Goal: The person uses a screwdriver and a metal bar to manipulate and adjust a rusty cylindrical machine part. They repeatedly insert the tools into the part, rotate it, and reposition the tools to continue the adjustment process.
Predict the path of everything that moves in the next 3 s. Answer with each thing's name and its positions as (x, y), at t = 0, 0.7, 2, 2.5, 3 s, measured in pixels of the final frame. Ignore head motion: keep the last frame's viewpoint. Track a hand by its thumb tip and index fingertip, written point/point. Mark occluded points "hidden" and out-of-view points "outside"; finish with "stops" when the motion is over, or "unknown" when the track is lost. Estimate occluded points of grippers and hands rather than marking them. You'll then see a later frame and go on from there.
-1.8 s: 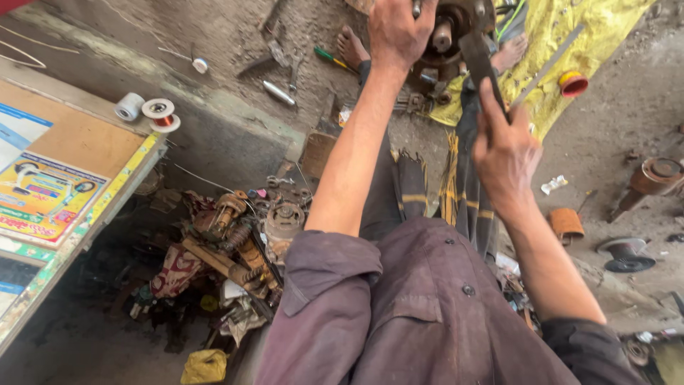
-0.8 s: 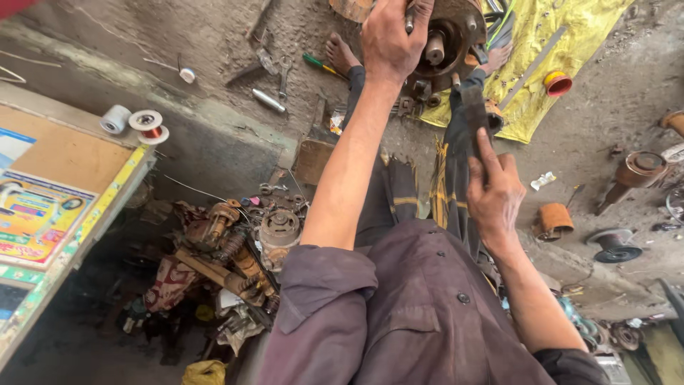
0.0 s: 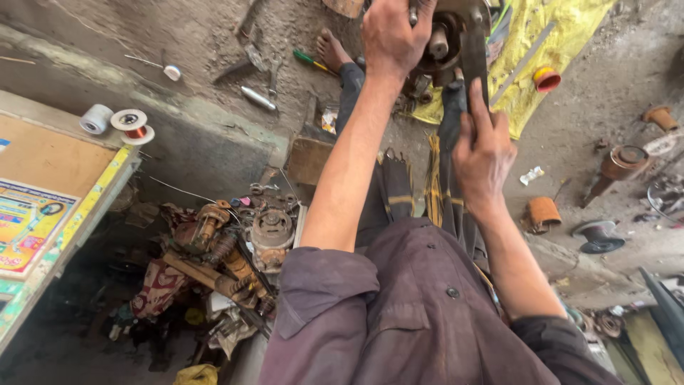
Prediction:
flat metal file: (477, 81) (477, 76) (522, 45) (535, 9) (530, 2)
rusty cylindrical machine part with flange: (439, 36) (440, 31) hidden hidden outside
right hand: (469, 127)/(479, 92) (466, 119)/(477, 82) (518, 80)/(514, 36) (555, 46)/(531, 8) (552, 42)/(529, 4)

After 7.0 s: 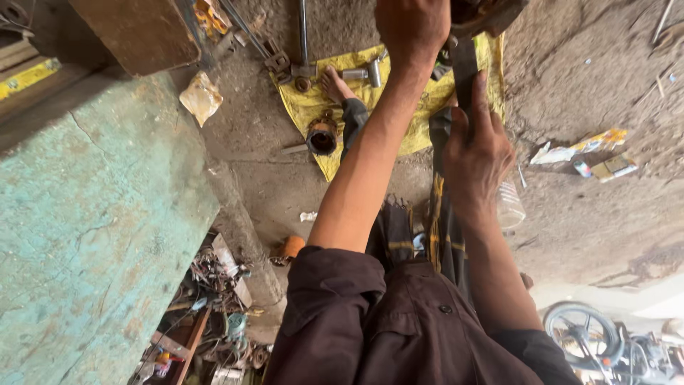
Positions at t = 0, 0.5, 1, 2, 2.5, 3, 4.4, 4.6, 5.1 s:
flat metal file: (466, 80) (472, 55) (492, 65) (504, 60) (513, 61) (512, 62) (508, 71) (514, 71) (498, 92)
rusty cylindrical machine part with flange: hidden (479, 11) (474, 4) (472, 6) (468, 8) (462, 14) outside stops
right hand: (457, 118)/(482, 82) (463, 98)/(489, 60) (487, 92)/(515, 56) (492, 98)/(523, 62) (495, 99)/(529, 65) (493, 99)/(530, 65) (483, 89)/(517, 52) (503, 106)/(524, 71) (478, 134)/(518, 91)

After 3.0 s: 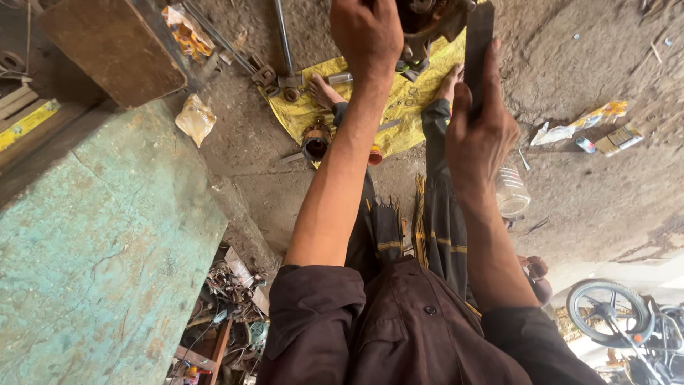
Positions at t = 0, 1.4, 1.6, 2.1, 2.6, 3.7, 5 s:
flat metal file: (478, 56) (474, 65) (478, 66) (467, 87) (484, 88) (496, 77) (499, 77)
rusty cylindrical machine part with flange: (425, 13) (415, 1) stops
right hand: (465, 94)/(495, 57) (453, 85)/(481, 46) (471, 102)/(489, 64) (454, 130)/(487, 84) (473, 159)/(494, 121) (501, 145)/(510, 111) (512, 136)/(521, 103)

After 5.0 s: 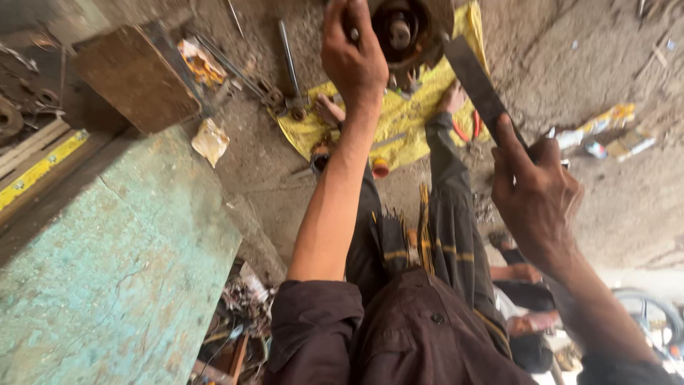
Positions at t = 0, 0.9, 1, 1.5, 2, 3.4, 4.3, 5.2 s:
flat metal file: (483, 96) (487, 46) (499, 60) (502, 65) (493, 31) (516, 46) (482, 14) (509, 80)
rusty cylindrical machine part with flange: (400, 29) (401, 19) (399, 19) (404, 19) (405, 14) (420, 5) (420, 16) (412, 14)
left hand: (356, 7)/outside outside outside outside outside outside outside outside
right hand: (499, 150)/(504, 120) (522, 111)/(519, 77) (524, 108)/(517, 72) (519, 99)/(510, 63) (530, 84)/(519, 47) (543, 79)/(522, 40) (513, 72)/(499, 39) (519, 136)/(518, 105)

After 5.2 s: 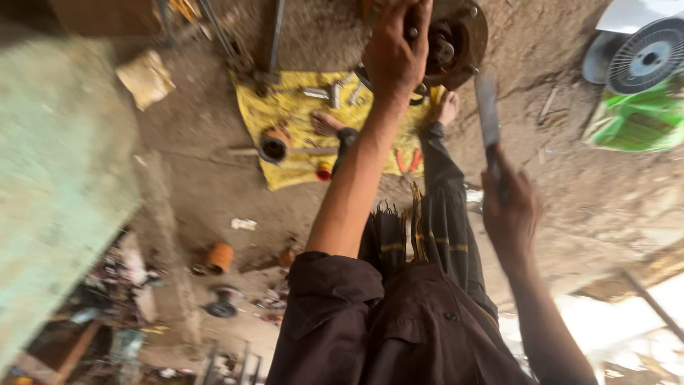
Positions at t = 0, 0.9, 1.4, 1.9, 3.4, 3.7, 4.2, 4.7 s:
flat metal file: (491, 128) (431, 103) (421, 107) (417, 112) (425, 101) (429, 98) (441, 85) (440, 84)
rusty cylindrical machine part with flange: (439, 45) (441, 42) (433, 47) (433, 51) stops
left hand: (425, 8)/(417, 6) (430, 5)/outside (422, 17)/(438, 1) (419, 17)/(434, 0) (418, 21)/(433, 2) stops
right hand: (484, 174)/(492, 150) (400, 149)/(430, 125) (382, 146)/(414, 129) (376, 153)/(410, 134) (388, 144)/(420, 124) (388, 146)/(420, 125) (394, 135)/(430, 113) (394, 135)/(431, 112)

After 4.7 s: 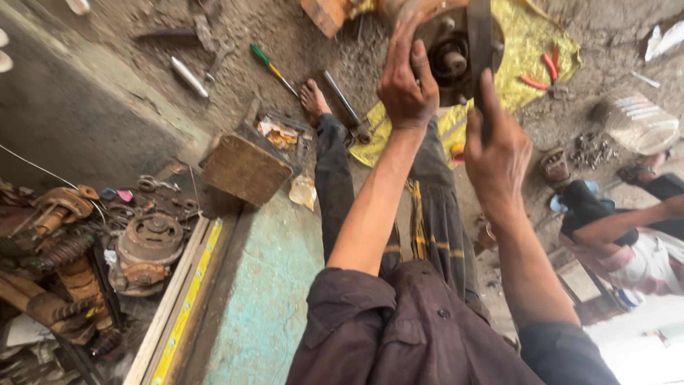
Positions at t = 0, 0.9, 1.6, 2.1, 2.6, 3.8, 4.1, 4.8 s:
flat metal file: (481, 58) (485, 94) (515, 108) (480, 89) (494, 91) (536, 71) (502, 76) (500, 92)
right hand: (475, 133)/(491, 91) (470, 148)/(499, 107) (521, 136)/(536, 128) (495, 131)/(505, 150) (496, 130)/(496, 142) (551, 88)/(584, 87) (530, 97)/(554, 106) (487, 126)/(473, 119)

